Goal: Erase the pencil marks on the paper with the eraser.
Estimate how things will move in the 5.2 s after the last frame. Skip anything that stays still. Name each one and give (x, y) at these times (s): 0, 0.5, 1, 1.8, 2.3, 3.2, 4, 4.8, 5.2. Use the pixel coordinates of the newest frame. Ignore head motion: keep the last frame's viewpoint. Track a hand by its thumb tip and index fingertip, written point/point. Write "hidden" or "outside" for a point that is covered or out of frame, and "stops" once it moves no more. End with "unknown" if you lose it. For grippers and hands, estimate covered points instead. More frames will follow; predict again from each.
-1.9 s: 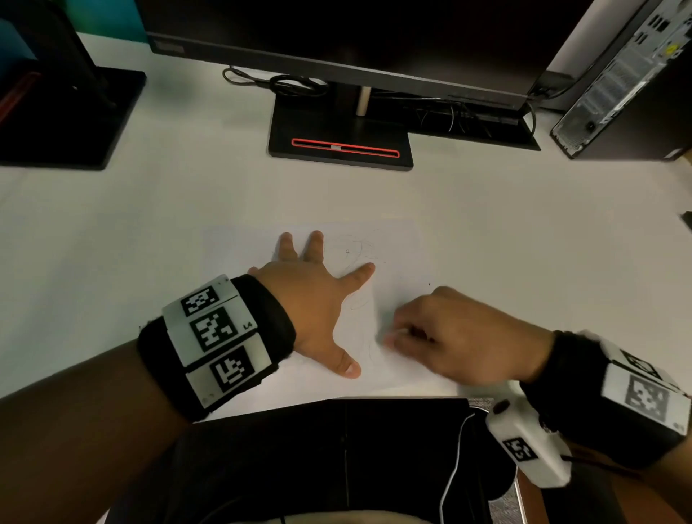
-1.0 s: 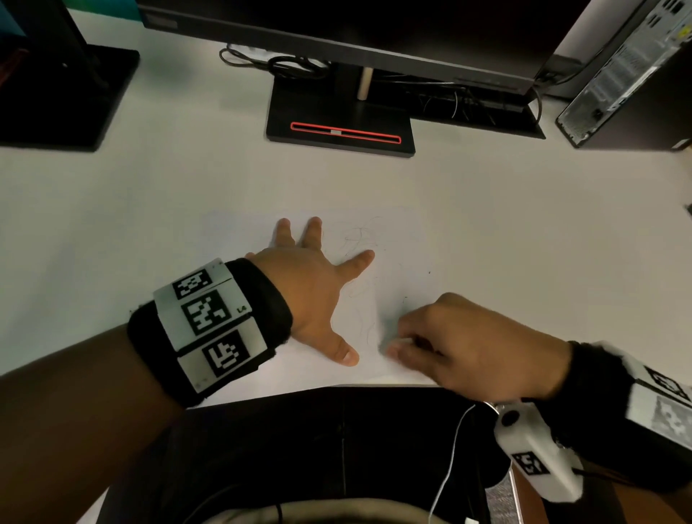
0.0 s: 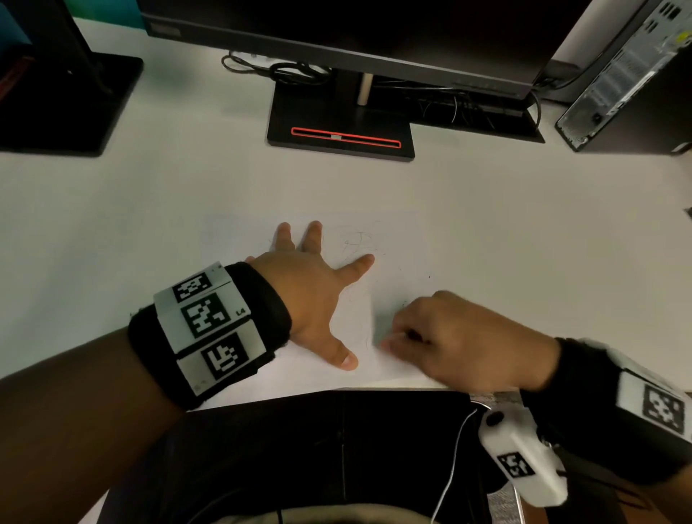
right hand: (382, 333)/(421, 350) (372, 342)/(416, 359) (383, 317)/(422, 337) (366, 329)/(409, 351) (359, 332)/(400, 354) (366, 332)/(411, 349) (380, 297)/(417, 315) (375, 314)/(416, 331) (389, 306)/(432, 324)

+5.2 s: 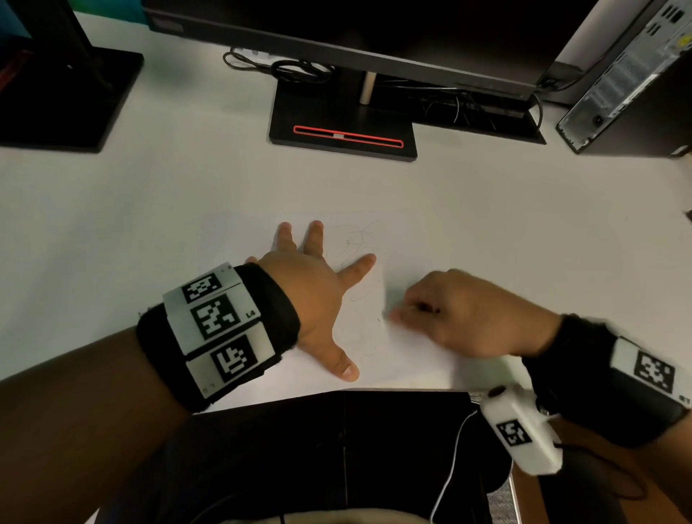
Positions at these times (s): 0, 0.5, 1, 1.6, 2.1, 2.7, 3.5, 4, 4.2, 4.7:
white paper sheet with pencil marks: (316, 300) (314, 300) (315, 299) (315, 308) (315, 310) (333, 302) stops
small white eraser: hidden hidden (498, 236) (414, 278) (385, 296) (396, 293) hidden hidden hidden hidden
left hand: (356, 374)/(370, 251) (337, 369)/(363, 245) (316, 363)/(353, 235) (308, 379)/(352, 241) (306, 383)/(352, 241) (341, 361)/(353, 248) (340, 369)/(361, 251) stops
right hand: (391, 306)/(434, 325) (422, 273)/(448, 306) (495, 230)/(489, 245) (412, 277)/(387, 298) (384, 282)/(355, 315) (397, 292)/(420, 317) (398, 309)/(428, 330) (408, 290)/(433, 314) (388, 318)/(423, 336) (380, 292)/(411, 314)

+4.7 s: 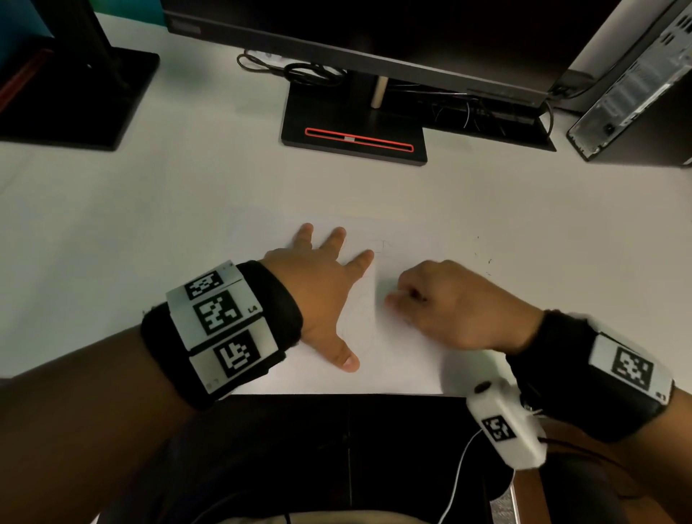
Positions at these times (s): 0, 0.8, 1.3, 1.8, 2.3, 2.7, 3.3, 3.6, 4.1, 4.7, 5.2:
small white eraser: hidden hidden hidden hidden hidden hidden (432, 230) (428, 267) (394, 284) (413, 299) hidden
left hand: (351, 369)/(368, 250) (351, 370)/(368, 250) (350, 371)/(367, 251) (349, 372)/(367, 251) (348, 373)/(368, 252) (351, 372)/(351, 243) (314, 377)/(347, 244) (350, 366)/(357, 253) (351, 369)/(352, 264) (369, 360)/(374, 273) (366, 356)/(356, 251)
right hand: (389, 295)/(419, 318) (380, 280)/(412, 303) (371, 287)/(404, 310) (363, 296)/(398, 318) (367, 303)/(403, 324) (392, 282)/(414, 314) (430, 227)/(417, 244) (427, 266)/(414, 287) (391, 274)/(381, 299) (411, 301)/(438, 323) (416, 267)/(436, 291)

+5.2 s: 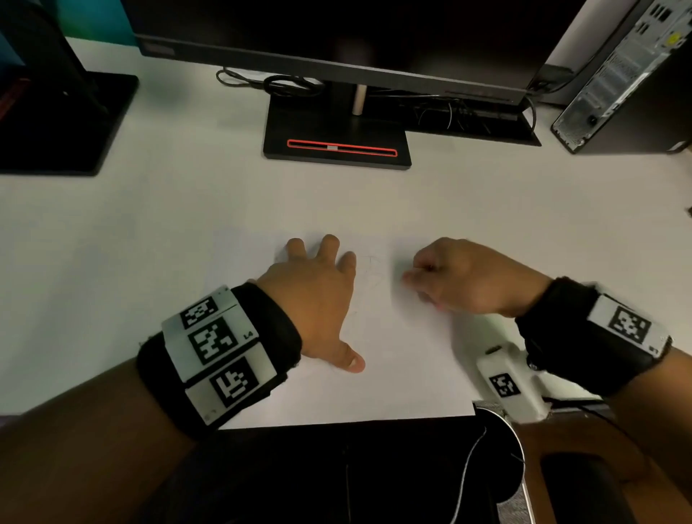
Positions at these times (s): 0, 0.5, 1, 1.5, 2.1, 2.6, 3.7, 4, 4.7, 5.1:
left hand: (358, 367)/(344, 260) (357, 366)/(343, 259) (357, 366)/(343, 259) (357, 365)/(343, 259) (357, 365)/(343, 260) (359, 365)/(345, 258) (359, 310)/(350, 241) (360, 312)/(351, 234) stops
right hand: (404, 274)/(426, 296) (388, 269)/(411, 293) (374, 279)/(403, 301) (379, 259)/(404, 282) (373, 258)/(403, 279) (381, 241)/(409, 264) (378, 240)/(401, 268) (374, 238)/(396, 264) (377, 248)/(401, 274) (399, 232)/(418, 258)

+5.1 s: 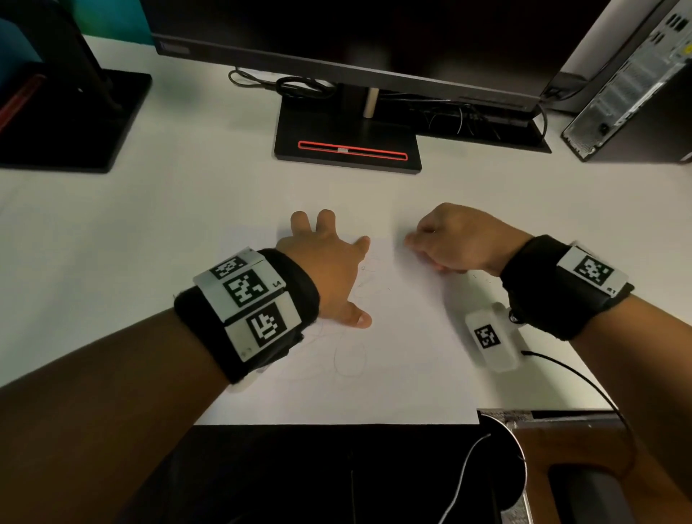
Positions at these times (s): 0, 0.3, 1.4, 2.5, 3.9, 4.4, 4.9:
small white eraser: hidden hidden hidden (385, 283) (362, 289) (370, 266) (355, 291)
right hand: (410, 236)/(428, 263) (407, 242)/(425, 266) (382, 252)/(409, 274) (388, 277)/(422, 290) (366, 288)/(403, 295) (368, 263)/(402, 276) (356, 289)/(391, 301)

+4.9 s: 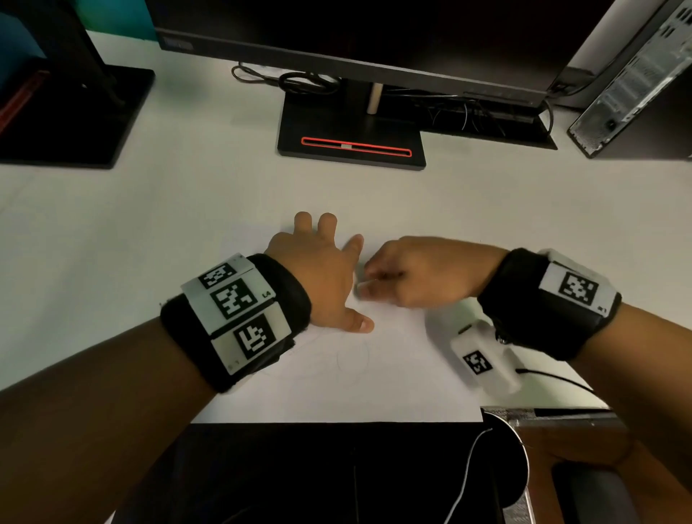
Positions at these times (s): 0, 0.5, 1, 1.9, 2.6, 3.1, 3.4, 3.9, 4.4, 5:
small white eraser: (358, 288) (357, 272) (365, 273) (360, 270) hidden hidden hidden hidden hidden hidden
left hand: (370, 319)/(355, 235) (370, 319)/(355, 234) (371, 319)/(356, 234) (369, 319)/(356, 234) (371, 320)/(356, 233) (371, 320)/(356, 233) (370, 320)/(356, 233) (369, 321)/(354, 234) (370, 321)/(340, 231) (370, 320)/(339, 232)
right hand: (359, 286)/(394, 299) (357, 272)/(384, 289) (362, 268)/(396, 283) (362, 264)/(398, 280) (371, 244)/(407, 262) (375, 251)/(410, 268) (373, 244)/(408, 264) (362, 254)/(400, 271) (358, 248)/(392, 266) (357, 247)/(392, 263)

